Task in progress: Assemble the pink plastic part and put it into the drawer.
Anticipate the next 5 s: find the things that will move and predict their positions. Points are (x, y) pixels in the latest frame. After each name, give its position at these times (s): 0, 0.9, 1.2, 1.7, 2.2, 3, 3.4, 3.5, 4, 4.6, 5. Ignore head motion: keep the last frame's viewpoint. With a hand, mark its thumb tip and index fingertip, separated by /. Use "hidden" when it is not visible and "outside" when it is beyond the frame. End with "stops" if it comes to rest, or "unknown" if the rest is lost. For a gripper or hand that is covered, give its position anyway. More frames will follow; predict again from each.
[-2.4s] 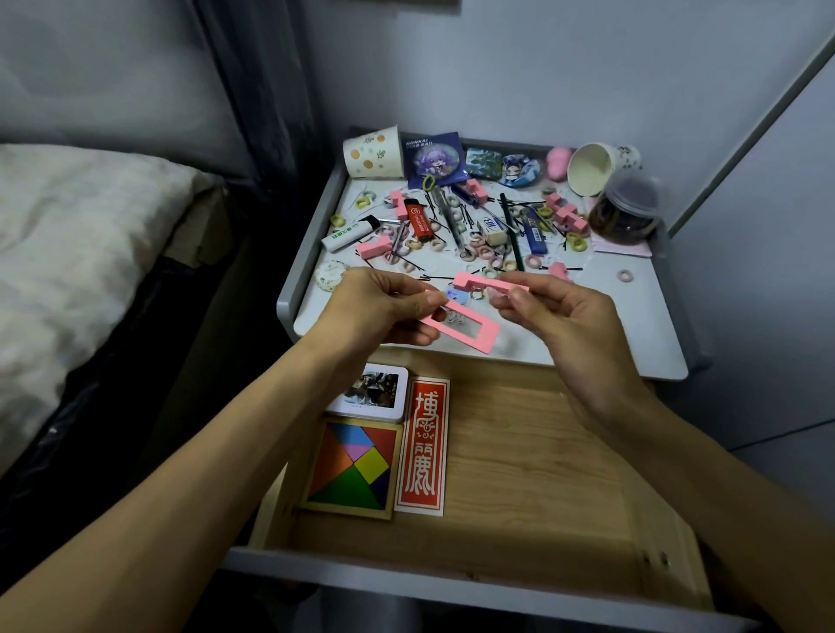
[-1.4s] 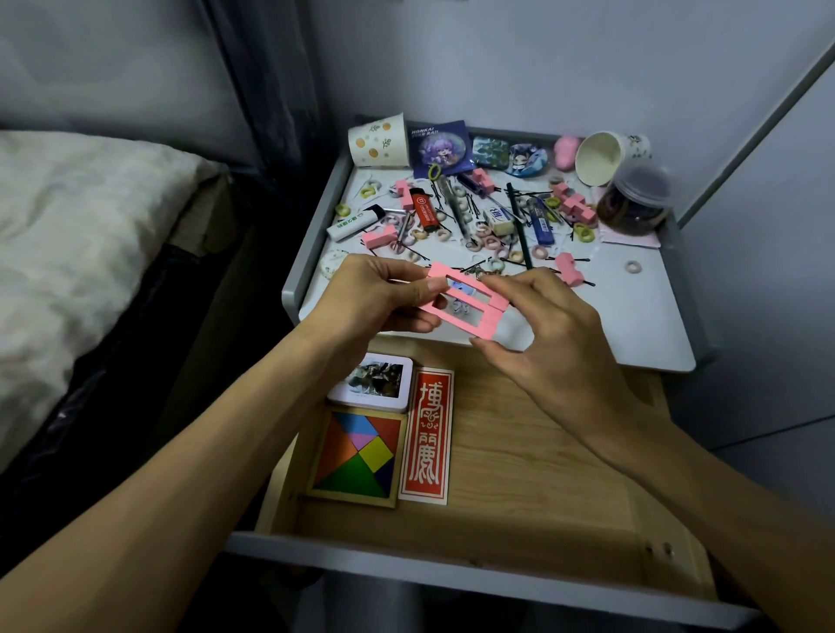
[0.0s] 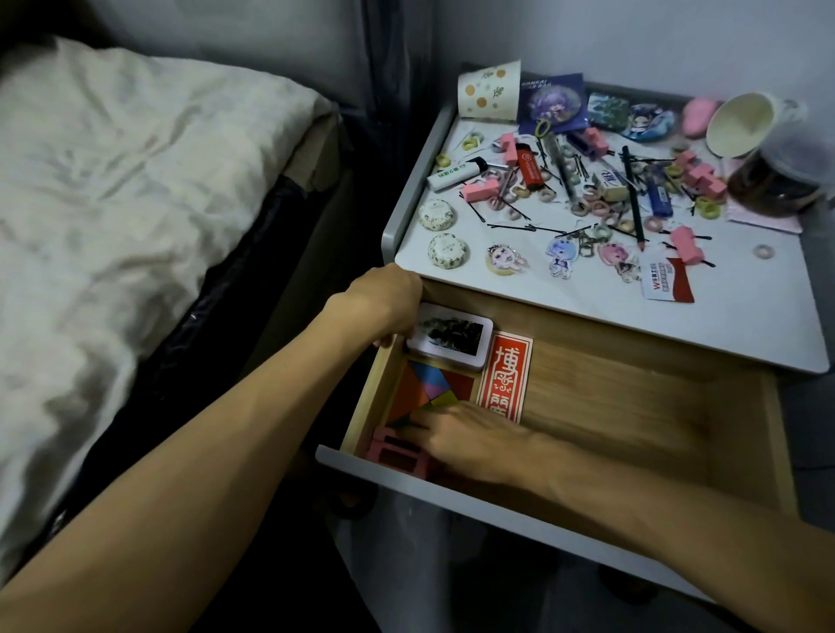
small pink notched piece: (480, 189) (480, 189) (480, 189) (479, 182) (478, 172) (480, 174) (585, 263) (613, 279) (601, 276) (586, 264) (591, 270)
small pink notched piece: (508, 147) (508, 147) (508, 147) (508, 147) (519, 153) (527, 104) (619, 229) (617, 241) (604, 248) (600, 246) (601, 255)
small pink notched piece: (686, 244) (686, 244) (688, 233) (690, 215) (640, 159) (558, 69) (670, 223) (674, 243) (668, 251) (666, 258) (680, 243)
left hand: (402, 325)/(394, 329) (431, 246)/(415, 247) (493, 184)/(477, 171) (502, 152)/(500, 158) (484, 160)/(487, 165) (490, 173)/(482, 167) (587, 250)/(590, 246) (605, 261)/(603, 255) (597, 245)/(596, 244) (581, 240)/(593, 229) (587, 248)/(596, 239)
right hand: (423, 444)/(398, 429) (501, 346)/(486, 330) (636, 219)/(624, 209) (700, 223)/(691, 205) (506, 136)/(529, 135) (538, 84)/(534, 90) (628, 228)/(618, 220) (623, 244)/(613, 235) (612, 255)/(611, 240) (611, 262)/(600, 228) (634, 240)/(620, 233)

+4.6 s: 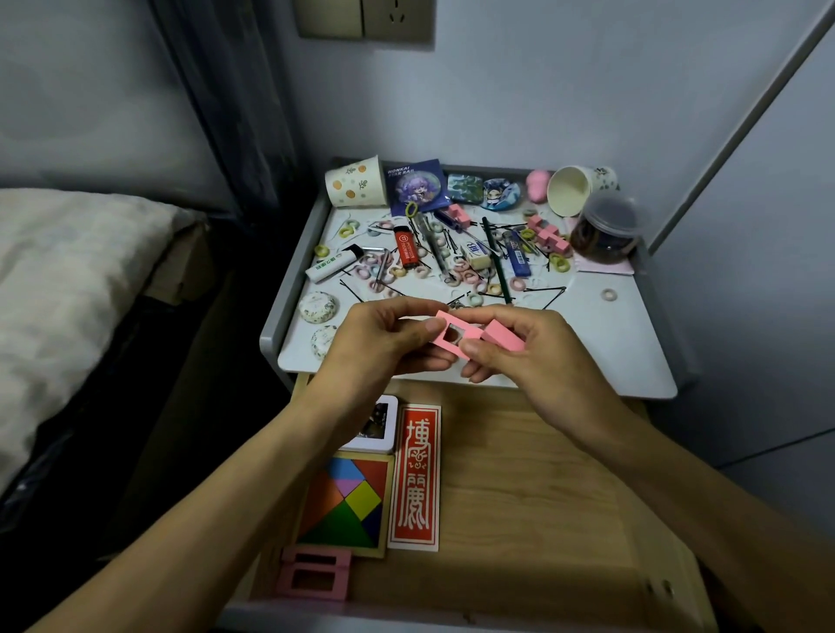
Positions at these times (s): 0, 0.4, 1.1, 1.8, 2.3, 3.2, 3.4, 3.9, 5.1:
small pink notched piece: (447, 345) (451, 351) (461, 372) (446, 361) (440, 365) (377, 560) (366, 594) (364, 597) hidden
small pink notched piece: (459, 324) (460, 333) (471, 352) (454, 341) (447, 345) (381, 538) (369, 573) (366, 574) hidden
small pink notched piece: (504, 337) (508, 325) (464, 333) (455, 327) (448, 331) (375, 529) (364, 560) (365, 562) hidden
left hand: (436, 325)/(447, 312) (442, 332)/(448, 323) (452, 350)/(454, 340) (441, 342)/(445, 337) (435, 343)/(437, 340) unknown
right hand: (465, 342)/(452, 310) (478, 321)/(468, 314) (472, 327)/(468, 313) (451, 376)/(455, 303) (449, 381)/(456, 316) unknown

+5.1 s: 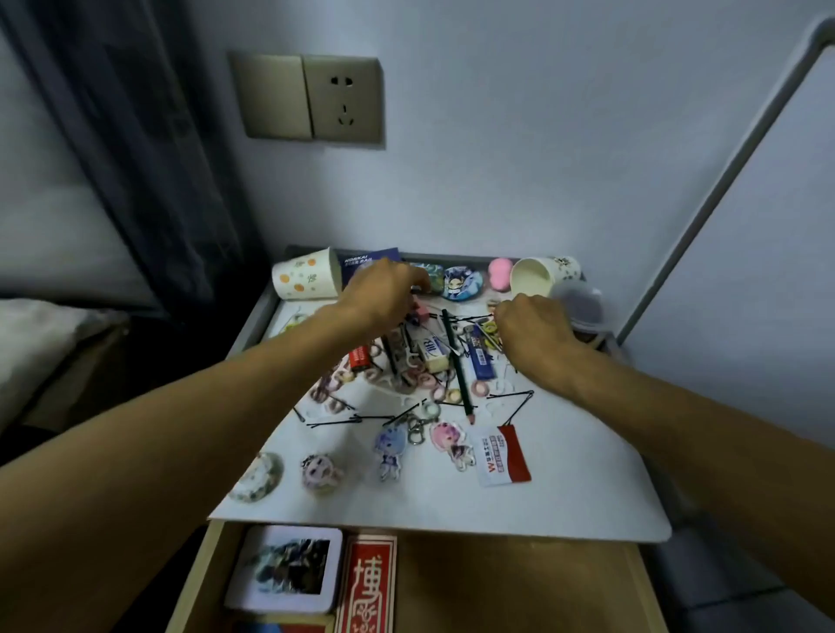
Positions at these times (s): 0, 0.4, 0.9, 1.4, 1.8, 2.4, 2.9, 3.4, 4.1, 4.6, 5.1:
small pink notched piece: (419, 311) (428, 307) (440, 273) (373, 426) (371, 455) (384, 461) (388, 477) (410, 485) stops
small pink notched piece: hidden hidden (484, 291) (471, 446) (455, 474) (451, 475) (440, 459) (427, 447) (404, 459) (413, 460) (418, 460)
small pink notched piece: hidden hidden hidden (473, 404) (460, 439) (469, 441) (468, 443) (449, 454) (449, 459) (454, 466) (449, 472)
left hand: (409, 292)/(427, 284) (429, 297)/(432, 294) (438, 269)/(437, 268) (367, 432)/(401, 400) (368, 461)/(393, 434) (382, 471)/(402, 439) (403, 472)/(409, 462) (408, 458)/(424, 476) (398, 473)/(409, 461) (387, 456)/(400, 441) (390, 464)/(395, 439)
right hand: (517, 324)/(509, 323) (512, 301)/(503, 292) (506, 289)/(485, 278) (460, 414)/(459, 431) (448, 441)/(440, 442) (464, 448)/(450, 434) (473, 451)/(457, 442) (454, 450)/(432, 438) (427, 464)/(408, 448) (424, 467)/(407, 446) (434, 469)/(412, 435)

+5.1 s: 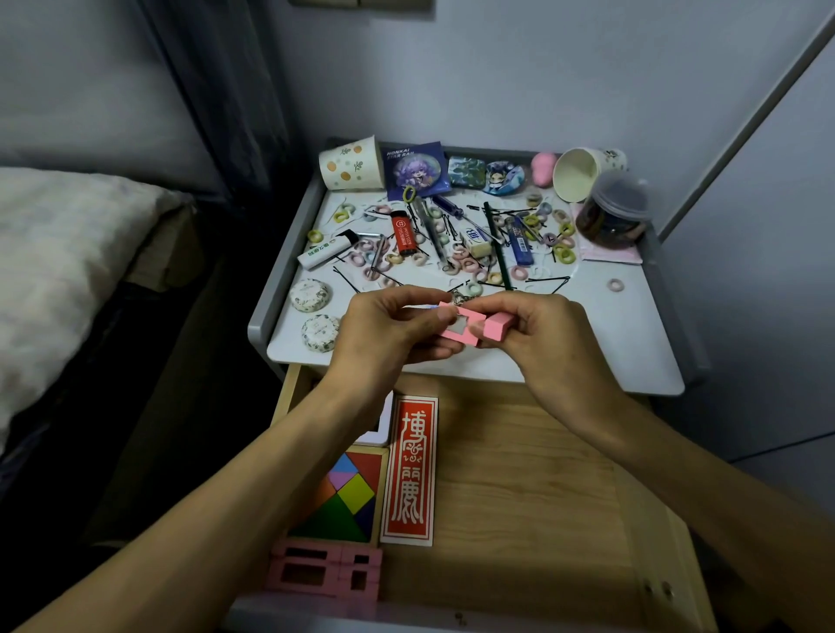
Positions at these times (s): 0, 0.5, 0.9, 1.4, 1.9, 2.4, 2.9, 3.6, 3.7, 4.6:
small pink notched piece: (459, 335) (454, 345) (460, 356) (461, 355) (464, 358) (459, 360) (441, 348) (378, 427) (337, 509) (277, 601)
small pink notched piece: (470, 316) (462, 325) (471, 338) (470, 337) (473, 338) (467, 340) (448, 327) (389, 398) (350, 473) (292, 568)
small pink notched piece: (497, 326) (517, 316) (486, 317) (479, 322) (466, 320) (458, 319) (450, 311) (394, 382) (353, 457) (296, 554)
left hand: (446, 317)/(449, 300) (441, 327)/(443, 315) (448, 337)/(450, 331) (449, 335)/(450, 325) (455, 336)/(458, 323) (453, 337)/(458, 325) (435, 326)/(440, 320) (333, 350)/(322, 362) (278, 360)/(252, 357) (286, 408)/(286, 393)
right hand: (482, 325)/(464, 297) (499, 324)/(478, 321) (484, 320)/(468, 307) (476, 335)/(470, 307) (472, 320)/(467, 308) (467, 321)/(463, 300) (446, 355)/(451, 290) (404, 437)/(401, 367) (375, 497)/(366, 425) (328, 561)/(296, 523)

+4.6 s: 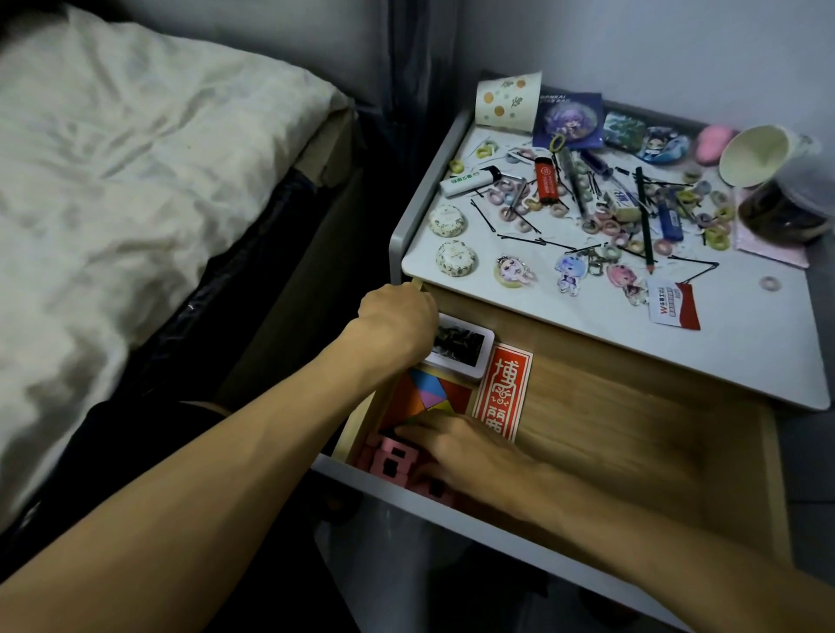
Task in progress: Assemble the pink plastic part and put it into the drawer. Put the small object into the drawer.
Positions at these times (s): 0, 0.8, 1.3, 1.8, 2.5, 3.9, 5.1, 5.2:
small pink notched piece: (389, 475) (383, 474) (373, 470) (372, 471) (379, 468) (379, 468) hidden hidden
small pink notched piece: (394, 457) (390, 457) (378, 453) (377, 454) (385, 452) (385, 452) hidden hidden
small pink notched piece: (399, 446) (395, 445) (382, 441) (381, 443) (390, 441) (390, 441) hidden hidden
round cartoon character badge: (514, 271) (514, 271) (514, 271) (514, 271) (515, 274) (434, 449) (381, 460) (381, 460)
round white patterned case: (457, 257) (457, 257) (457, 257) (457, 257) (463, 260) (438, 256) (481, 329) (487, 339)
round white patterned case: (447, 221) (447, 221) (447, 221) (447, 221) (452, 222) (425, 246) hidden hidden
right hand: (413, 465)/(391, 424) (404, 457)/(384, 423) (395, 457)/(382, 437) (392, 454)/(380, 441) (505, 274)/(508, 243) (426, 436)/(422, 429) (488, 312)/(484, 323) (484, 319)/(483, 323)

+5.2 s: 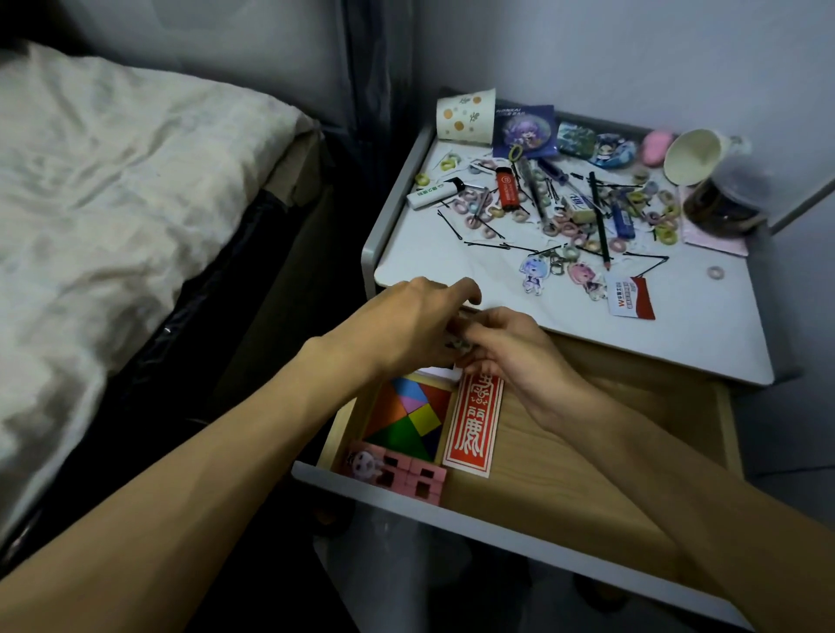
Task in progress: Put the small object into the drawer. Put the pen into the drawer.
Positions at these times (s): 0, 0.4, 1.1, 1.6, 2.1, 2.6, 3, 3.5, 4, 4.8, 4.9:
round white patterned case: (458, 342) (433, 418) (405, 474) (406, 474) (406, 478) (407, 482) (407, 482) hidden hidden hidden hidden
clear gray pen: (534, 189) (534, 189) (534, 189) (534, 189) (534, 189) (534, 189) (534, 189) (536, 191) (537, 193) (480, 174) (496, 180)
dark green pencil: (600, 219) (600, 219) (600, 219) (600, 219) (600, 219) (600, 219) (600, 219) (598, 238) (620, 209) (626, 158) (612, 191)
blue and white pen: (562, 177) (562, 177) (562, 177) (562, 177) (562, 177) (562, 177) (562, 177) (562, 177) (562, 177) (572, 168) (574, 166)
left hand: (465, 350)/(476, 294) (403, 319)/(391, 297) (412, 317)/(393, 304) (415, 317)/(394, 304) (412, 320)/(393, 308) (442, 275)/(441, 260) (496, 231)/(496, 227) (539, 183)/(538, 178) (547, 179)/(532, 169) (511, 176)/(498, 184) (537, 173)/(517, 190)
right hand: (455, 323)/(455, 327) (427, 427)/(427, 409) (400, 472)/(386, 447) (401, 474)/(394, 449) (399, 471)/(391, 444) (515, 322)/(503, 314) (573, 277)/(569, 266) (604, 195)/(600, 188) (607, 164)/(612, 178) (574, 126)/(577, 134) (572, 139)/(560, 152)

